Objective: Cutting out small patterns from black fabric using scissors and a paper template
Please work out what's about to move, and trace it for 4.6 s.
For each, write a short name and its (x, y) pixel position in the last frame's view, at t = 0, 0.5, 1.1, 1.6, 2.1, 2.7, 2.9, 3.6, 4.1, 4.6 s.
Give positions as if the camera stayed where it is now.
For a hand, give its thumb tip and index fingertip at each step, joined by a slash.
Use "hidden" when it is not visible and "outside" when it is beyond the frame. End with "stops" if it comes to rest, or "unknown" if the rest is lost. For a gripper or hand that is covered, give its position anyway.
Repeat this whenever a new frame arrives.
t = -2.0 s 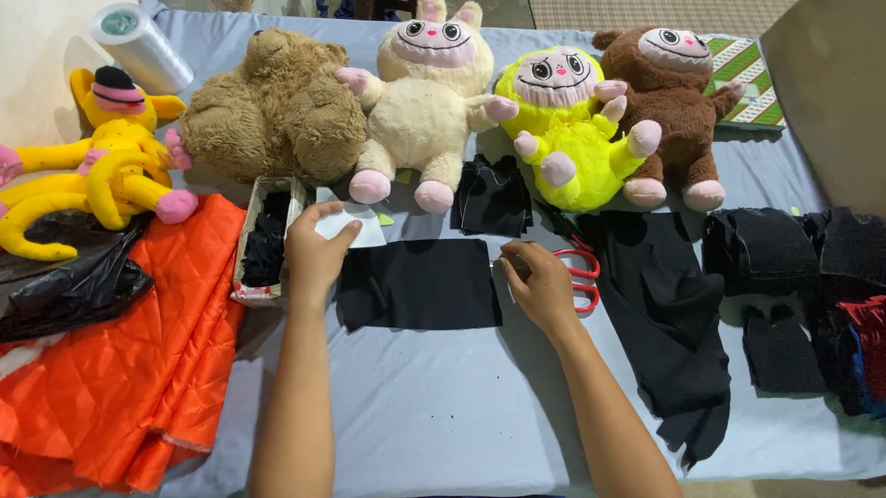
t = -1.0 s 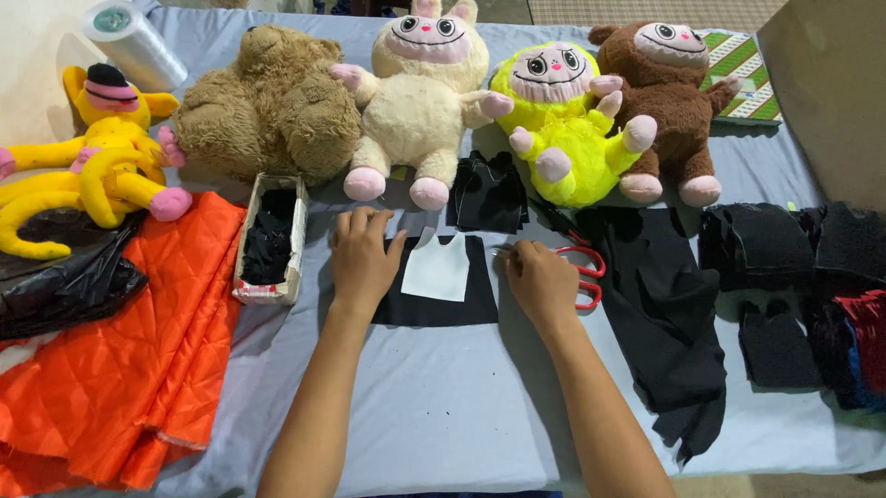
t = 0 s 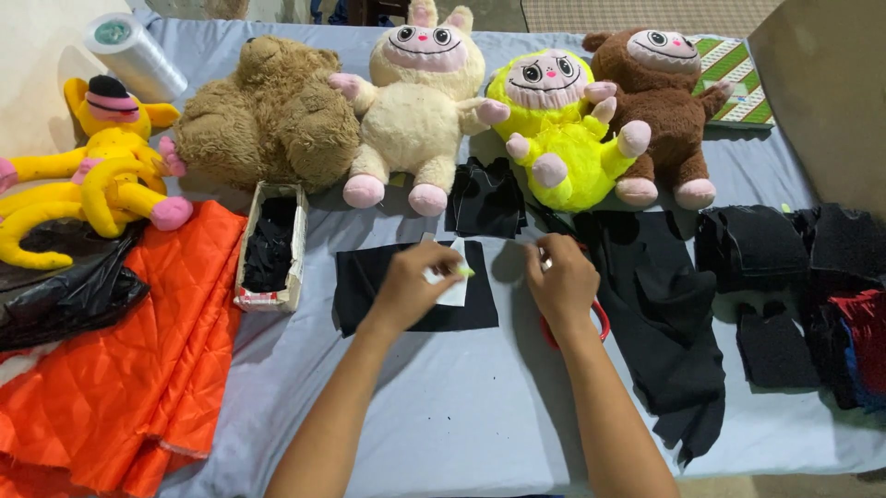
white paper template: (440, 274) (443, 275) (442, 276) (442, 275) (443, 273) (445, 273) (450, 275) (461, 282) stops
yellow-green tailor's chalk: (465, 271) (471, 277) (485, 257) (484, 259) (488, 255) (484, 261) (492, 251) (513, 244) (497, 252) (486, 257)
left hand: (464, 277)/(463, 262) (469, 284)/(464, 270) (464, 292)/(461, 263) (474, 306)/(460, 264) (484, 304)/(461, 264) (464, 293)/(461, 268) (472, 305)/(468, 275) (467, 304)/(451, 273) (477, 311)/(472, 283) (483, 303)/(475, 265)
right hand: (530, 247)/(539, 248) (476, 273)/(473, 269) (494, 253)/(487, 256) (493, 256)/(487, 256) (497, 255)/(492, 245) (493, 262)/(485, 248) (501, 259)/(493, 244) (512, 249)/(511, 241) (496, 257)/(496, 252) (492, 254)/(492, 253)

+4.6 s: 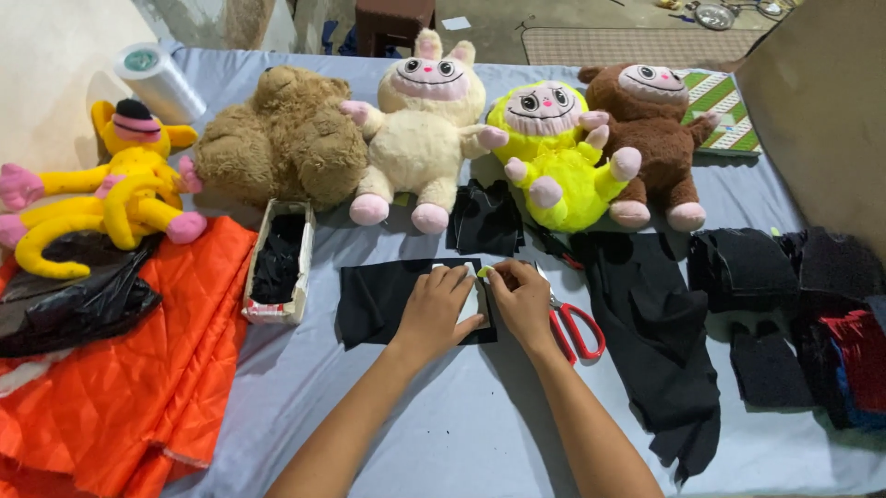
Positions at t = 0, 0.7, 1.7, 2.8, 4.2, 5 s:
yellow-green tailor's chalk: (483, 273) (481, 273) (481, 282) (472, 255) (481, 281) (494, 298)
right hand: (489, 270)/(489, 270) (489, 269)/(488, 264) (490, 286)/(483, 281) (477, 259)/(474, 255) (485, 284)/(482, 277) (497, 302)/(493, 297)

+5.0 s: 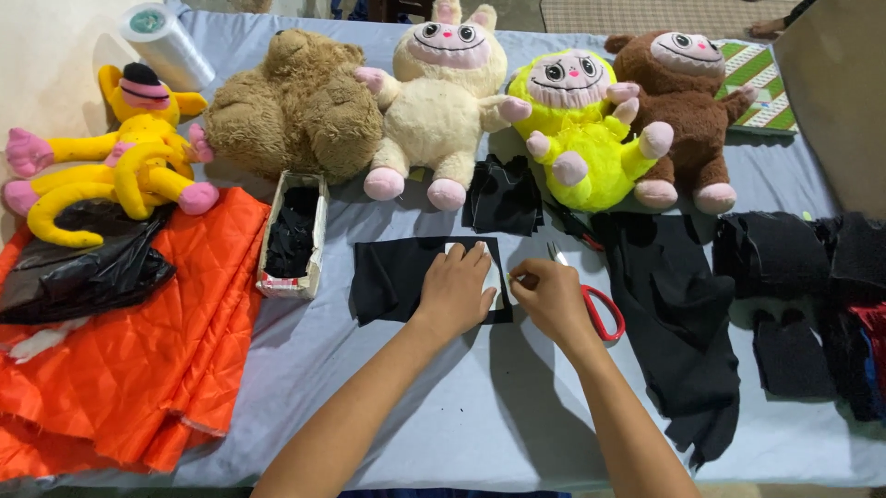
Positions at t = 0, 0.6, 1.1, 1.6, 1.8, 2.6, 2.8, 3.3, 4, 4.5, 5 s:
yellow-green tailor's chalk: (512, 278) (504, 300) (525, 296) (469, 303) (447, 305) hidden hidden hidden hidden hidden hidden
left hand: (493, 290)/(486, 257) (494, 289)/(487, 258) (477, 277)/(486, 258) (443, 287)/(489, 264) (438, 286)/(485, 262) (442, 284)/(485, 262) (442, 282)/(484, 261) (444, 280)/(484, 262) (449, 295)/(483, 262) stops
right hand: (516, 282)/(511, 277) (504, 302)/(503, 298) (539, 307)/(525, 296) (474, 313)/(454, 311) (459, 311)/(447, 316) (482, 314)/(474, 318) (498, 313)/(492, 317) (532, 309)/(520, 313) (523, 308)/(514, 309) (475, 317)/(462, 314) (462, 316)/(449, 317)

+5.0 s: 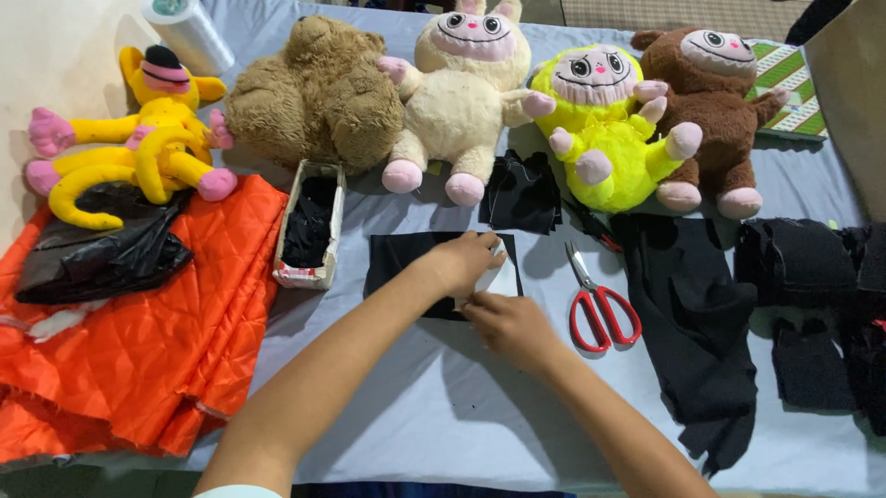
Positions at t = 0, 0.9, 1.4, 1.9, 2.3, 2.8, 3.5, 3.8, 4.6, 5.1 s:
yellow-green tailor's chalk: hidden (524, 227) (495, 235) (496, 235) (497, 235) (493, 239) hidden hidden (482, 250) (475, 245)
left hand: (462, 288)/(498, 260) (482, 305)/(498, 284) (478, 305)/(486, 305) (482, 305)/(488, 305) (483, 301)/(490, 301) (484, 301)/(490, 303) (482, 306)/(489, 303) (482, 307)/(488, 305) (488, 305)/(495, 296) (485, 304)/(484, 305)
right hand: (476, 313)/(463, 313) (537, 227)/(527, 218) (508, 230)/(494, 231) (508, 229)/(496, 232) (504, 226)/(495, 227) (501, 233)/(497, 243) (505, 236)/(506, 249) (502, 237)/(507, 252) (485, 252)/(481, 252) (480, 244)/(476, 237)

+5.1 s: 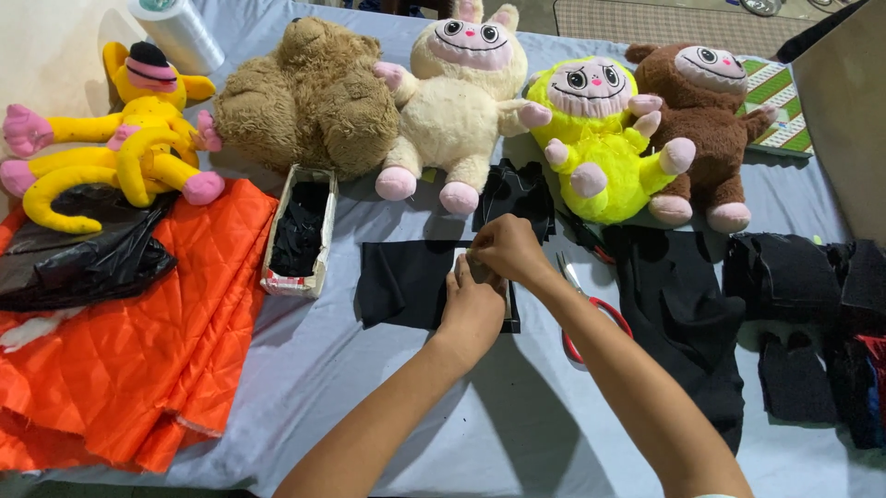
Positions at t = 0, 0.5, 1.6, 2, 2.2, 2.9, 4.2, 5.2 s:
yellow-green tailor's chalk: (469, 255) (467, 240) hidden hidden hidden hidden hidden (463, 222)
left hand: (480, 315)/(479, 316) (477, 311)/(476, 312) (481, 316)/(499, 280) (478, 316)/(497, 284) (478, 322)/(496, 289) (480, 316)/(493, 295) (484, 325)/(486, 309) (478, 307)/(493, 293)
right hand: (475, 254)/(470, 247) (477, 242)/(466, 237) (451, 260)/(446, 267) (460, 255)/(455, 266) (463, 242)/(455, 255) (466, 222)/(468, 235) (452, 272)/(449, 281) (476, 225)/(463, 222)

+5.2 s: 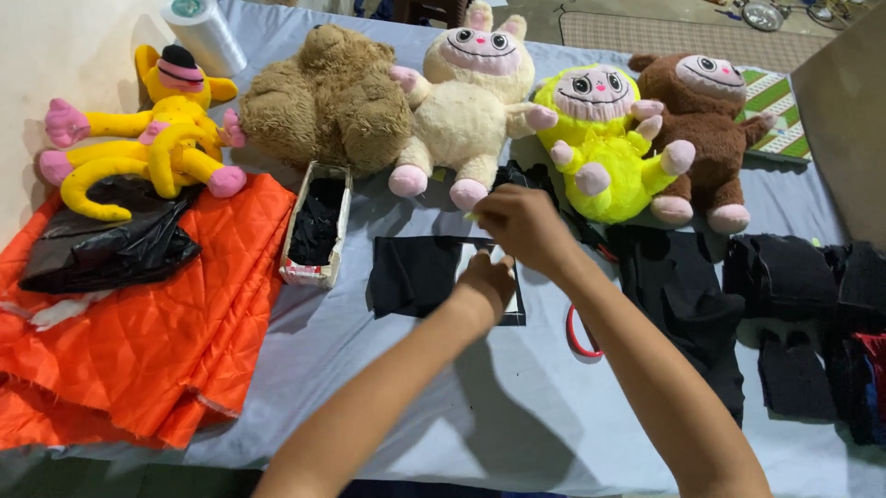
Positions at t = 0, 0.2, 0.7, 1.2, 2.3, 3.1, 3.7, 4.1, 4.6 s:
yellow-green tailor's chalk: (472, 216) (521, 219) (462, 277) (503, 265) (502, 278) stops
left hand: (484, 301)/(499, 288) (490, 274)/(500, 274) (483, 266)/(502, 268) (463, 274)/(488, 269) (468, 276)/(467, 260) stops
right hand: (485, 218)/(472, 215) (526, 229)/(522, 216) (465, 288)/(462, 285) (512, 262)/(513, 265) (514, 277)/(497, 265) stops

